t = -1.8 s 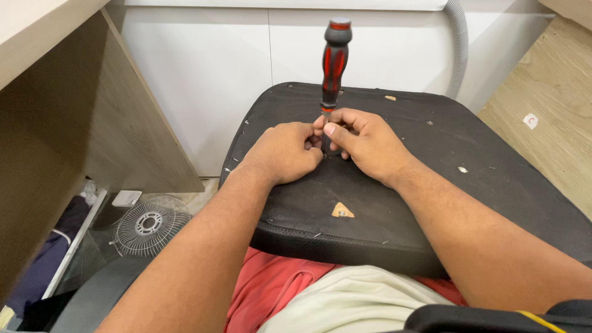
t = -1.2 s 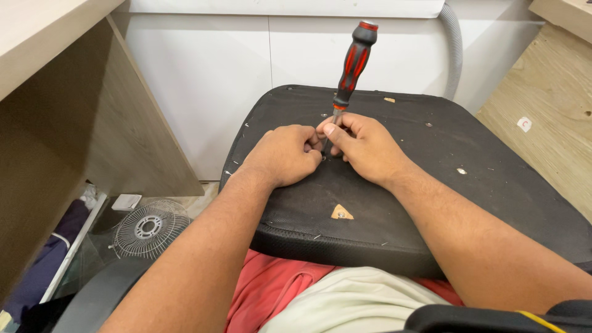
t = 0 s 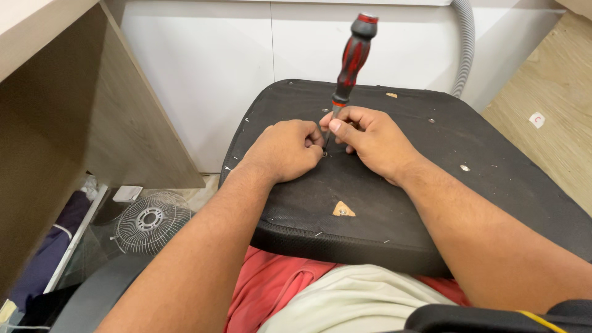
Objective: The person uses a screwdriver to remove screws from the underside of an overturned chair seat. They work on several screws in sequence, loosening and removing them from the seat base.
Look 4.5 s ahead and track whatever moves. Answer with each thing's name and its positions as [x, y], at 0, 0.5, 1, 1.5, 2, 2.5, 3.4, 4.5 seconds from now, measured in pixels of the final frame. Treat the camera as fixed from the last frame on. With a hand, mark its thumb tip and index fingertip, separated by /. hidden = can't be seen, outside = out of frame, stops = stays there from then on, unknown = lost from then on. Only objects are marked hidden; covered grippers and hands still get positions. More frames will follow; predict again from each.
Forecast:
red and black screwdriver: [347, 83] [360, 85] [348, 83] [345, 83] [357, 82] [352, 82] [353, 81] [360, 85]
right hand: [332, 122]/[328, 132] [332, 124]/[329, 122] [329, 126]/[317, 121] [326, 130]/[328, 132] [332, 125]/[323, 125] [325, 132]/[331, 133] stops

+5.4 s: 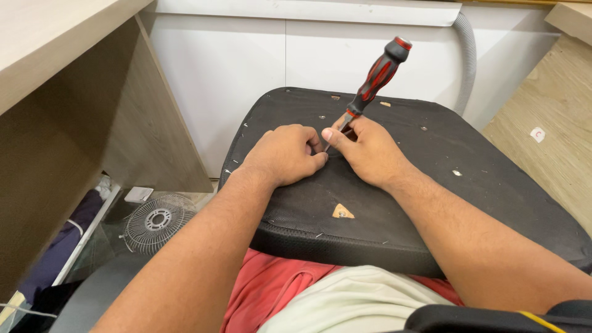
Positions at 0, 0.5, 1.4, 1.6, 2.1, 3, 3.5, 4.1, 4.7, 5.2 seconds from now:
red and black screwdriver: [366, 94] [370, 95] [376, 95] [372, 97] [368, 98] [336, 91] [346, 95] [340, 91] [320, 97] [329, 96]
left hand: [322, 158]/[315, 155] [322, 159]/[311, 155] [326, 156]/[310, 154] [326, 157]/[310, 160] [324, 157]/[308, 163] [325, 165]/[324, 155] [320, 161]/[307, 163] [318, 159]/[310, 163] [317, 166]/[309, 161] [311, 165]/[305, 165]
right hand: [329, 134]/[336, 141] [329, 124]/[336, 140] [348, 117]/[344, 138] [346, 117]/[342, 139] [344, 121]/[341, 141] [318, 119]/[324, 139] [322, 124]/[317, 138] [323, 127]/[322, 139] [318, 134]/[309, 134] [320, 135]/[318, 139]

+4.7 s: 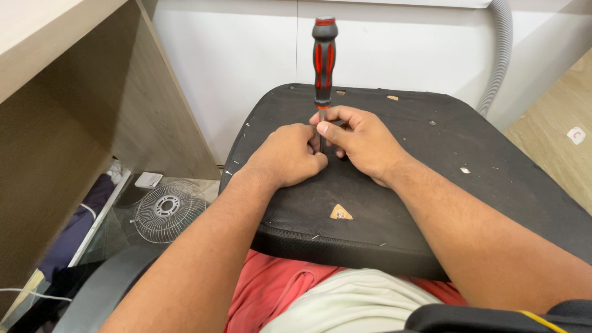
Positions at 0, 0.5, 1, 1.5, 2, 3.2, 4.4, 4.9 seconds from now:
red and black screwdriver: [323, 87] [333, 86] [337, 87] [323, 89] [339, 87] [327, 86] [327, 85] [339, 85]
right hand: [321, 126]/[312, 125] [323, 127]/[321, 130] [319, 124]/[319, 127] [323, 130]/[312, 129] [325, 129]/[322, 132] [316, 131]/[326, 133] [320, 132]/[310, 133] [323, 135]/[325, 135]

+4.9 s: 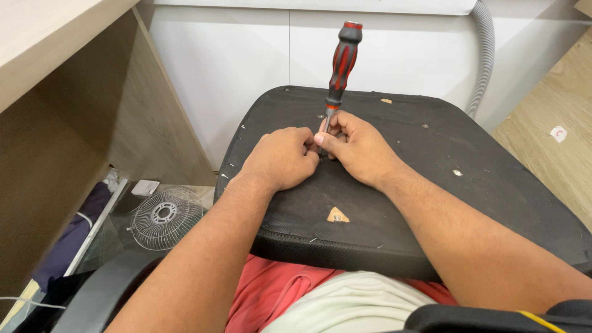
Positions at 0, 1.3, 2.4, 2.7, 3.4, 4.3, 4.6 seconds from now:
red and black screwdriver: [337, 88] [332, 87] [338, 90] [339, 90] [334, 90] [394, 81] [409, 82]
black padded chair seat: [378, 179] [378, 179] [378, 179] [378, 179] [378, 179] [360, 174] [338, 168]
left hand: [312, 154]/[307, 152] [311, 156]/[307, 154] [314, 151]/[307, 153] [313, 156]/[307, 155] [314, 157]/[309, 155] [383, 171]/[357, 142] [400, 166]/[382, 143]
right hand: [321, 138]/[323, 138] [322, 134]/[315, 134] [320, 137]/[323, 135] [321, 134]/[319, 135] [321, 136]/[326, 137] [370, 111]/[365, 122] [390, 113]/[386, 123]

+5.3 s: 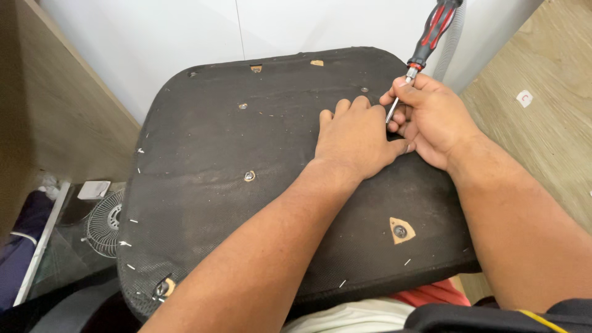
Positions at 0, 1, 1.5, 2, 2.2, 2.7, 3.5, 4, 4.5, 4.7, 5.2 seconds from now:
red and black screwdriver: [423, 50] [429, 51] [436, 53] [430, 55] [433, 55] [426, 56] [430, 59] [445, 63] [425, 58] [428, 56] [438, 59]
left hand: [409, 149]/[381, 130] [407, 147]/[388, 139] [406, 141]/[389, 141] [404, 142]/[390, 142] [404, 141]/[389, 142] [401, 141]/[384, 140] [410, 135]/[400, 134] [408, 136]/[403, 114] [406, 134]/[398, 125] [407, 136]/[394, 134] [408, 136]/[394, 126]
right hand: [399, 79]/[394, 93] [403, 88]/[398, 99] [408, 93]/[400, 105] [402, 100]/[398, 103] [406, 102]/[401, 104] [405, 100]/[394, 103] [409, 98]/[391, 107] [407, 99]/[391, 111] [402, 101]/[388, 110] [404, 99]/[388, 115] [406, 98]/[391, 115]

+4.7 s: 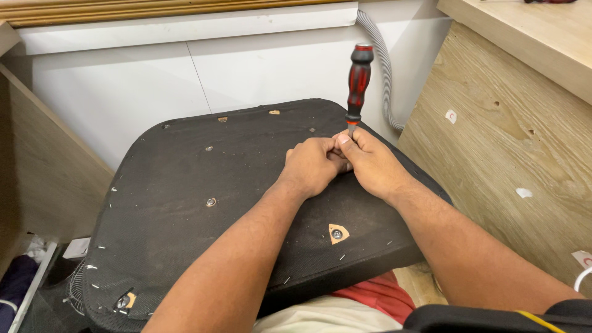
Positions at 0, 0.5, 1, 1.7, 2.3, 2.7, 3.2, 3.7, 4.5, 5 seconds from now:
left hand: [350, 165]/[341, 165] [351, 165]/[340, 158] [350, 167]/[344, 166] [331, 141]/[345, 142] [348, 171]/[336, 147] [351, 167]/[348, 162] [344, 168]/[340, 171] [348, 167]/[341, 160] [348, 169]/[337, 167] [349, 169]/[338, 167]
right hand: [343, 136]/[334, 150] [345, 135]/[337, 150] [343, 137]/[335, 149] [338, 137]/[335, 151] [351, 127]/[337, 138] [345, 124]/[331, 133] [339, 141]/[341, 135] [343, 142]/[346, 147] [345, 141]/[343, 135] [346, 136]/[345, 140]

